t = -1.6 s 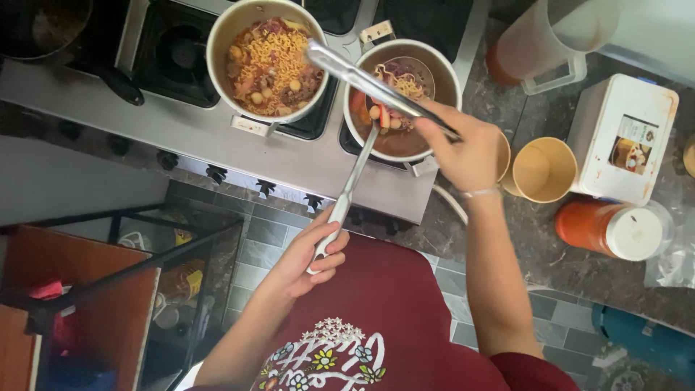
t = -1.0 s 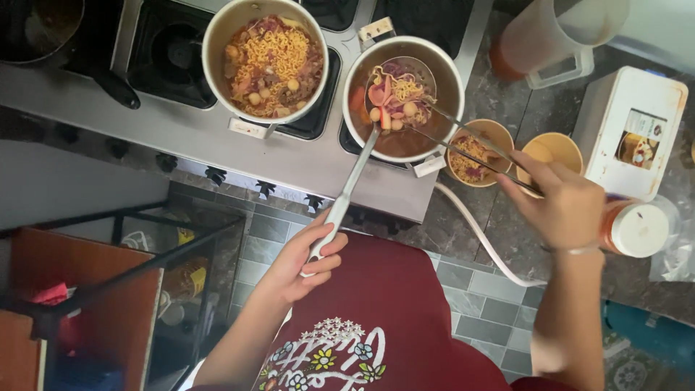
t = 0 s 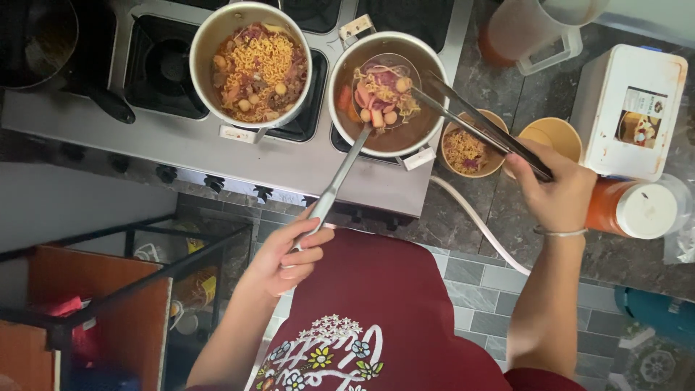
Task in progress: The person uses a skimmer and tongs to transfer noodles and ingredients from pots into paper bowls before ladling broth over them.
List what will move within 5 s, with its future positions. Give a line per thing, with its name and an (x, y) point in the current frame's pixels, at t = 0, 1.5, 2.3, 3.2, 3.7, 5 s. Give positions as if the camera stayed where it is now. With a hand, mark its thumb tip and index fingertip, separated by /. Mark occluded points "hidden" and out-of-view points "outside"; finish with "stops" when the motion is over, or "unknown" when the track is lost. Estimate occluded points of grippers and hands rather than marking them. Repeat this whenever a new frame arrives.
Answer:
metal skimmer with grey handle: (340, 176) (462, 165) (447, 155) (449, 159) (455, 154) (457, 149)
metal tongs: (483, 130) (604, 173) (517, 158) (508, 170) (503, 168) (488, 153)
red and white crab stick: (377, 117) (520, 116) hidden hidden hidden (474, 112)
left hand: (312, 223)/(325, 203) (433, 212)/(447, 180) (417, 208)/(428, 171) (421, 208)/(429, 176) (428, 207)/(436, 174) (432, 205)/(438, 174)
right hand: (512, 154)/(521, 144) (610, 214)/(611, 208) (521, 186)/(535, 180) (520, 190)/(531, 183) (509, 185)/(519, 181) (498, 178)/(512, 167)

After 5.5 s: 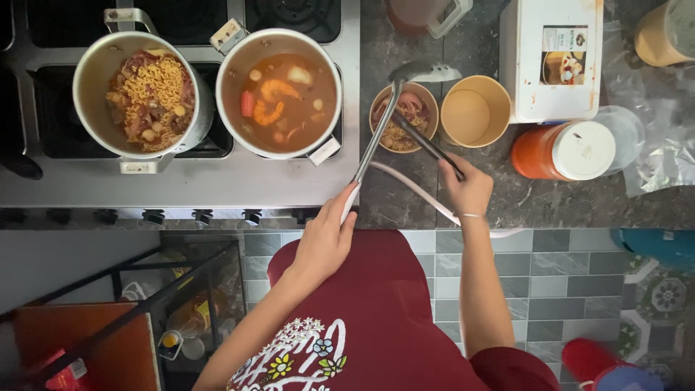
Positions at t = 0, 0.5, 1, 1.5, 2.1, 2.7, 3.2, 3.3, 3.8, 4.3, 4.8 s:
metal skimmer with grey handle: (368, 154) (371, 149) (374, 153) (367, 146) (326, 159) (193, 166) (206, 169) (210, 168) (229, 178) (203, 172) (169, 169)
metal tongs: (426, 142) (431, 154) (413, 158) (481, 157) (506, 158) (285, 116) (290, 110) (317, 113) (343, 115) (365, 149) (325, 142)
red and white crab stick: hidden hidden hidden (457, 107) (451, 126) (451, 126) hidden hidden hidden hidden hidden
red and white crab stick: (247, 103) (247, 103) (247, 103) (247, 103) (247, 103) (247, 103) (247, 107) (266, 102) (281, 84) (281, 84) (246, 77)
left hand: (352, 215)/(354, 182) (353, 214)/(354, 181) (355, 216)/(357, 184) (348, 217)/(347, 182) (295, 241)/(304, 198) (207, 248)/(199, 206) (221, 241)/(213, 205) (222, 240)/(215, 205) (207, 247)/(223, 213) (157, 220)/(163, 235) (135, 222)/(161, 206)
right hand: (441, 163)/(449, 155) (448, 178)/(451, 175) (426, 167)/(435, 167) (501, 184)/(493, 191) (519, 180)/(534, 184) (314, 133)/(298, 110) (325, 127)/(322, 102) (346, 131)/(350, 111) (373, 139)/(380, 117) (396, 169)/(399, 143) (351, 157)/(356, 139)

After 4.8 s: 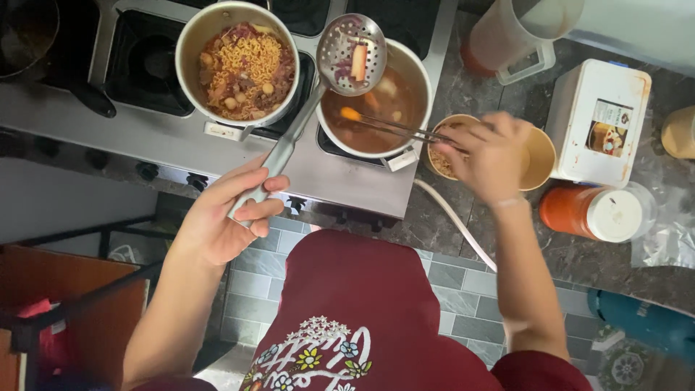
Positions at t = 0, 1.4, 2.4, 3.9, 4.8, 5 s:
metal skimmer with grey handle: (298, 127) (282, 132) (314, 149) (480, 172) (335, 128) (324, 131)
metal tongs: (413, 133) (427, 128) (443, 123) (604, 217) (528, 133) (525, 144)
curled orange shrimp: (350, 113) (323, 63) (367, 103) hidden hidden hidden
curled orange shrimp: (371, 100) (361, 106) (359, 79) hidden hidden hidden
red and white crab stick: (358, 62) (342, 67) (386, 104) hidden hidden hidden
left hand: (259, 171)/(280, 161) (251, 187)/(279, 160) (263, 181)/(265, 196) (474, 191)/(479, 180) (315, 180)/(317, 143) (299, 185)/(300, 150)
right hand: (435, 149)/(445, 132) (449, 142)/(462, 134) (462, 144)/(479, 131) (611, 256)/(618, 256) (552, 168)/(569, 160) (547, 175)/(562, 166)

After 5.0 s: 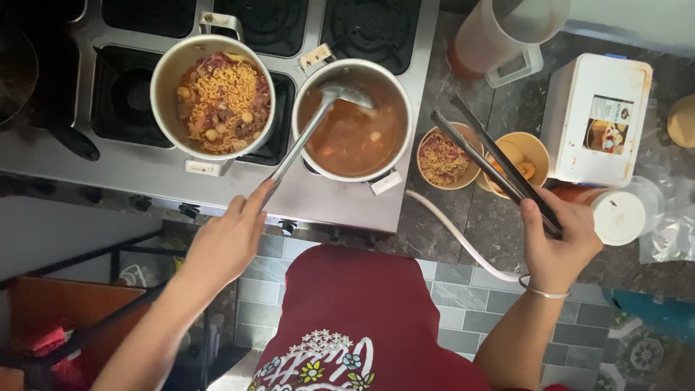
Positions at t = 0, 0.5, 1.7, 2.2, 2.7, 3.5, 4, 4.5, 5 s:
metal skimmer with grey handle: (289, 159) (279, 174) (288, 172) (281, 178) (281, 179) (280, 185) stops
metal tongs: (502, 168) (513, 180) (475, 190) (414, 150) (423, 140) (403, 136) (399, 146) (415, 142) (406, 150)
left hand: (263, 217)/(264, 180) (243, 206)/(258, 203) (230, 220)/(261, 205) (227, 226)/(258, 205) (226, 228)/(257, 208) (228, 231)/(258, 213) stops
right hand: (525, 202)/(541, 193) (535, 210)/(548, 206) (496, 220)/(512, 206) (437, 177)/(446, 154) (445, 164)/(457, 144) (444, 158)/(452, 139) (436, 167)/(439, 145) (450, 164)/(460, 145) (438, 173)/(440, 147)

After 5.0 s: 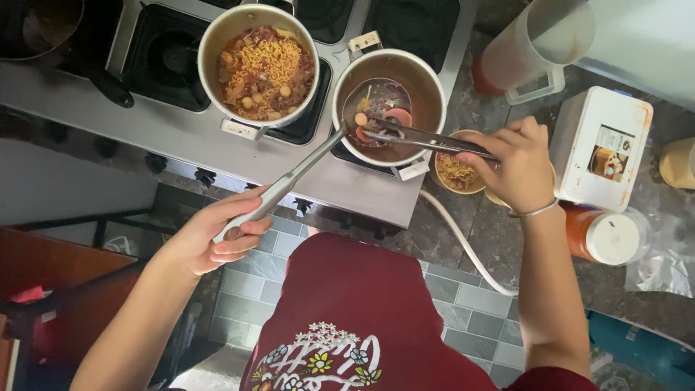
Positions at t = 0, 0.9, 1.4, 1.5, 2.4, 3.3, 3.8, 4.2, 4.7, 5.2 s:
metal skimmer with grey handle: (305, 165) (303, 163) (304, 160) (307, 160) (443, 186) (452, 177) (369, 149) (346, 153) (411, 187) (466, 182)
metal tongs: (429, 139) (443, 109) (397, 69) (445, 72) (596, 205) (519, 194) (533, 192) (538, 184) (548, 187) (548, 187)
left hand: (254, 202)/(285, 190) (254, 199)/(282, 189) (254, 203)/(285, 188) (255, 204)/(286, 187) (424, 221)/(430, 207) (424, 226)/(433, 195) (347, 221)/(344, 189) (327, 225)/(330, 199) (420, 223)/(428, 220) (367, 244)/(374, 249)
right hand: (458, 163)/(462, 138) (478, 132)/(490, 114) (430, 102)/(442, 84) (478, 115)/(493, 97) (594, 244)/(603, 242) (518, 220)/(530, 220) (531, 220)/(538, 220) (536, 200)/(559, 199) (417, 230)/(415, 201) (479, 230)/(476, 216)

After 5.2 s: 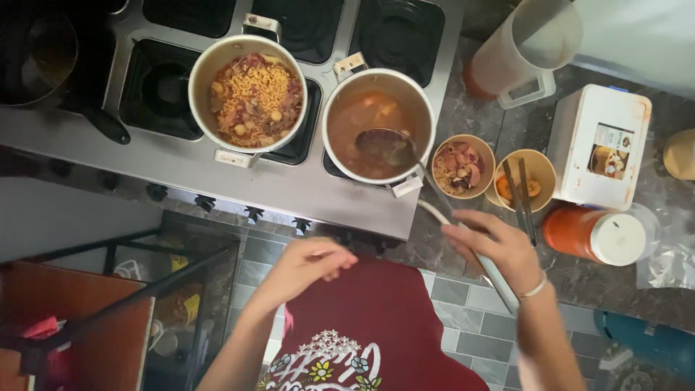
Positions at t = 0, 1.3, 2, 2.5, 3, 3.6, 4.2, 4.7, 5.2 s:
metal skimmer with grey handle: (438, 193) (459, 164) (418, 195) (389, 205) (370, 205) stops
metal tongs: (522, 200) (522, 200) (522, 200) (522, 200) (533, 179) (406, 134) (436, 134) (428, 137) (330, 111)
left hand: (341, 257)/(349, 262) outside (412, 223)/(436, 230) (397, 221)/(409, 230) (373, 221)/(386, 229) (373, 225)/(386, 230) (377, 225)/(390, 230) stops
right hand: (452, 241)/(447, 227) (494, 160)/(485, 152) (438, 214)/(439, 212) (440, 243)/(463, 218) (529, 214)/(540, 212) (440, 158)/(443, 141) (467, 150)/(474, 142) (459, 159)/(461, 149) (371, 129)/(380, 113)

